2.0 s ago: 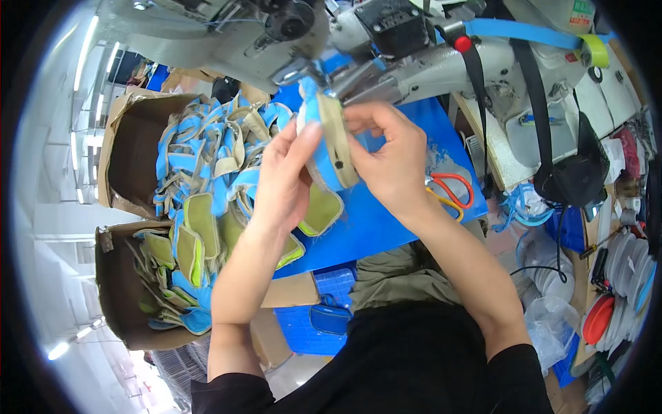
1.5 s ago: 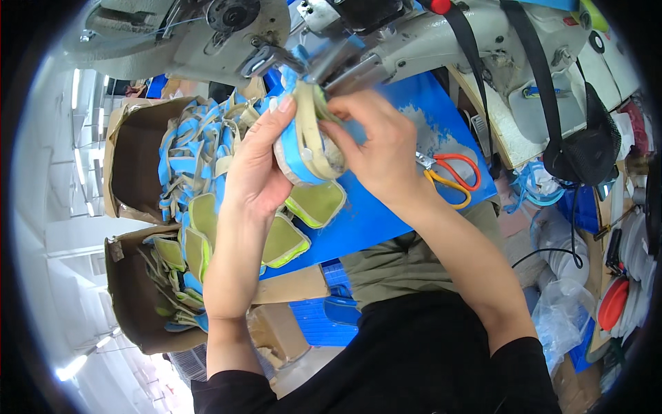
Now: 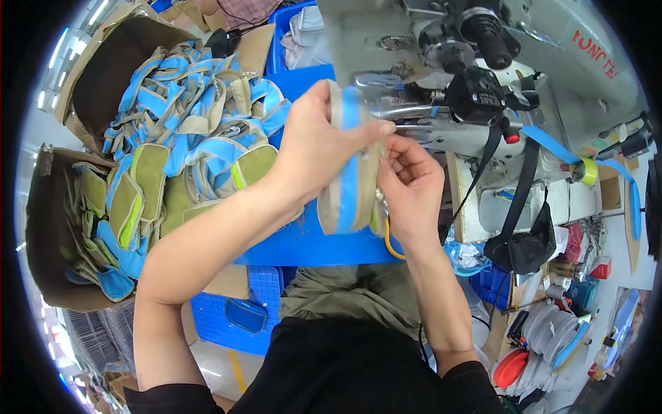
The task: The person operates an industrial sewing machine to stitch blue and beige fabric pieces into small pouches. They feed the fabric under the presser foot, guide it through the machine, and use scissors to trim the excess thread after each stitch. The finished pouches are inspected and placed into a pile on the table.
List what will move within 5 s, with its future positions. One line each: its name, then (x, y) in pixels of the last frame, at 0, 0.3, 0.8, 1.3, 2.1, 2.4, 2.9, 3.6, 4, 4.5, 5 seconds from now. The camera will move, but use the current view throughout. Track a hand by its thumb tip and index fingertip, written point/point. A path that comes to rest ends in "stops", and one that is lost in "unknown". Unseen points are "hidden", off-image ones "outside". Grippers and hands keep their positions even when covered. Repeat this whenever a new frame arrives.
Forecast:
blue and beige pouch with green mesh: (349, 160) (343, 161) (352, 172) (347, 165) (346, 175) (352, 168) (352, 159) (349, 144) (347, 135) (340, 123) (341, 125)
left hand: (386, 127)/(368, 107) (354, 133)/(354, 124) (374, 144)/(365, 127) (357, 158)/(356, 147) (337, 176)/(348, 171) (367, 174)/(366, 173) (376, 166)/(371, 164) (375, 134)/(367, 124) (372, 132)/(367, 124) (348, 136)/(346, 124) (355, 135)/(354, 121)
right hand: (374, 158)/(375, 140) (364, 176)/(364, 155) (375, 192)/(371, 173) (368, 198)/(368, 176) (369, 203)/(367, 184) (370, 206)/(370, 196) (372, 206)/(373, 193) (367, 165)/(366, 154) (366, 153)/(366, 140) (357, 153)/(372, 143) (357, 154)/(372, 143)

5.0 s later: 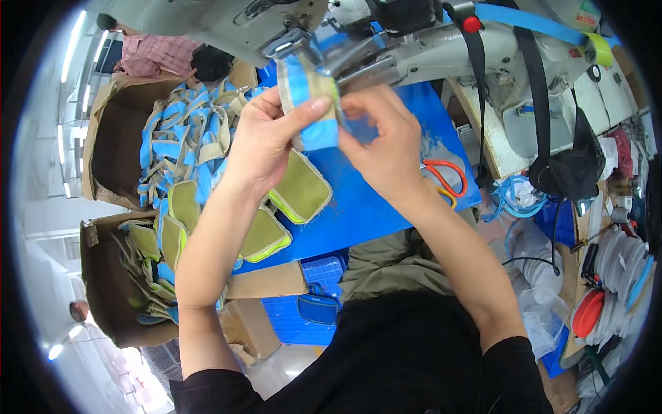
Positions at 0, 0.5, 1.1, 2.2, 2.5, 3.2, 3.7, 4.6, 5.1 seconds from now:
blue and beige pouch with green mesh: (308, 101) (319, 101) (326, 110) (323, 118) (325, 115) (322, 116) (320, 116) (315, 105) (321, 116)
left hand: (322, 104)/(321, 92) (341, 104)/(329, 83) (343, 96)/(330, 77) (328, 95)/(329, 92) (334, 85)/(331, 81) (317, 89)/(329, 89) (307, 102)/(317, 95) (315, 106)/(314, 99) (303, 98)/(316, 94)
right hand: (339, 122)/(346, 105) (350, 124)/(353, 112) (348, 122)/(347, 103) (351, 149)/(349, 131) (354, 141)/(350, 122) (347, 127)/(343, 110) (346, 132)/(346, 114) (342, 120)/(345, 99) (351, 115)/(347, 102)

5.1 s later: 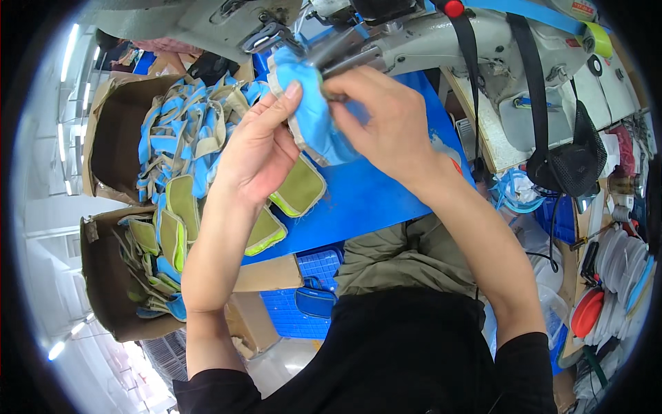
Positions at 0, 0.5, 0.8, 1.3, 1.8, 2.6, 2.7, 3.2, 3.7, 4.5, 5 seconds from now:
blue and beige pouch with green mesh: (307, 107) (305, 100) (306, 104) (303, 103) (300, 101) (322, 113) (323, 114) (324, 125) (330, 117) (323, 126) (315, 129)
left hand: (288, 89)/(302, 85) (317, 94)/(312, 81) (314, 80)/(312, 72) (307, 92)/(297, 76) (310, 93)/(299, 70) (324, 80)/(309, 56) (321, 76)/(309, 55) (327, 83)/(309, 63) (325, 74)/(307, 53) (313, 78)/(299, 58) (300, 66)/(301, 54)
right hand: (337, 105)/(332, 92) (343, 113)/(338, 100) (336, 105)/(333, 91) (329, 116)/(334, 97) (323, 119)/(333, 106) (334, 118)/(335, 102) (334, 117)/(336, 101) (334, 116)/(332, 99) (396, 74)/(388, 70) (324, 108)/(322, 97) (332, 110)/(328, 106)

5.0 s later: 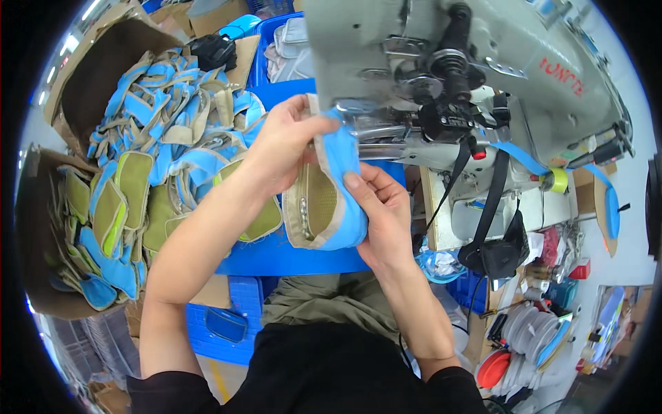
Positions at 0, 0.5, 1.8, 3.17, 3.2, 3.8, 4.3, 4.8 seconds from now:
blue and beige pouch with green mesh: (325, 181) (322, 166) (310, 145) (276, 237) (277, 238) (328, 284) (330, 339) (325, 312)
red and yellow handled scissors: (397, 240) (397, 240) (397, 240) (369, 237) (368, 237) (368, 228) stops
left hand: (338, 123)/(335, 106) (337, 120)/(328, 100) (286, 145)/(300, 147) (224, 222)/(248, 209) (224, 226)/(249, 213) (294, 253)/(292, 233) (298, 327)/(314, 321) (282, 286)/(308, 286)
right hand: (351, 175)/(342, 166) (354, 169)/(343, 161) (637, 136)/(629, 132) (368, 249)/(382, 230) (369, 251)/(382, 230) (365, 297)/(359, 277) (364, 311)/(377, 321) (359, 283)/(366, 297)

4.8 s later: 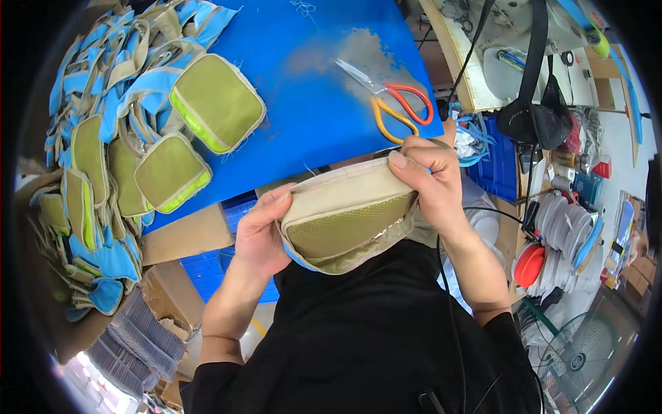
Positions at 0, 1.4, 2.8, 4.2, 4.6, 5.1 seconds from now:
blue and beige pouch with green mesh: (349, 215) (361, 167) (404, 160) outside stops
left hand: (279, 191)/(316, 183) (316, 151)/(312, 124) (311, 195)/(314, 133) (262, 306)/(260, 302) (289, 320)/(288, 318) (304, 350)/(304, 346)
right hand: (391, 160)/(402, 182) (407, 128)/(402, 144) (458, 119)/(448, 100) (392, 141)/(400, 114) (372, 112)/(380, 83) (373, 108)/(380, 81)

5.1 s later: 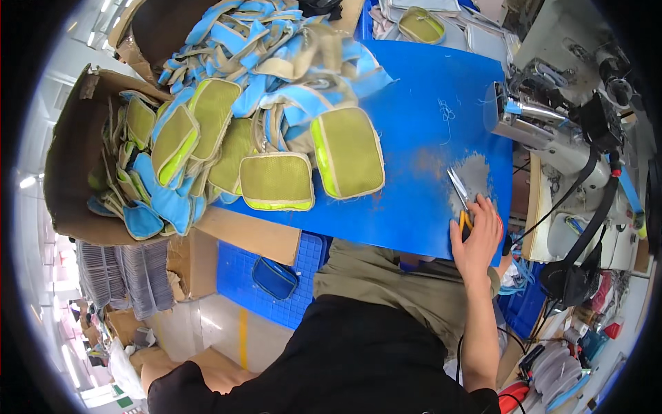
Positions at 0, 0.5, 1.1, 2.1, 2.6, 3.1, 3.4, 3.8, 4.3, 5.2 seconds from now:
blue and beige zippered fabric loop: hidden hidden (286, 108) (319, 77) (402, 221) (401, 212) (390, 223) (368, 225) (381, 221) (403, 229)
left hand: (285, 374)/(286, 371) (285, 366)/(286, 360) (259, 118)/(251, 107) (324, 122)/(311, 98) (378, 166)/(396, 156) (377, 187)/(397, 161) (328, 160)/(357, 139) (314, 126)/(344, 114) (327, 132)/(360, 119) (410, 226)/(391, 169)
right hand: (459, 223)/(475, 204) (458, 222)/(474, 202) (462, 223)/(476, 203) (450, 232)/(470, 209) (416, 284)/(417, 286) (405, 269)/(411, 252) (404, 287)/(413, 282) (393, 309)/(394, 307) (415, 299)/(421, 292) (422, 270)/(431, 255)

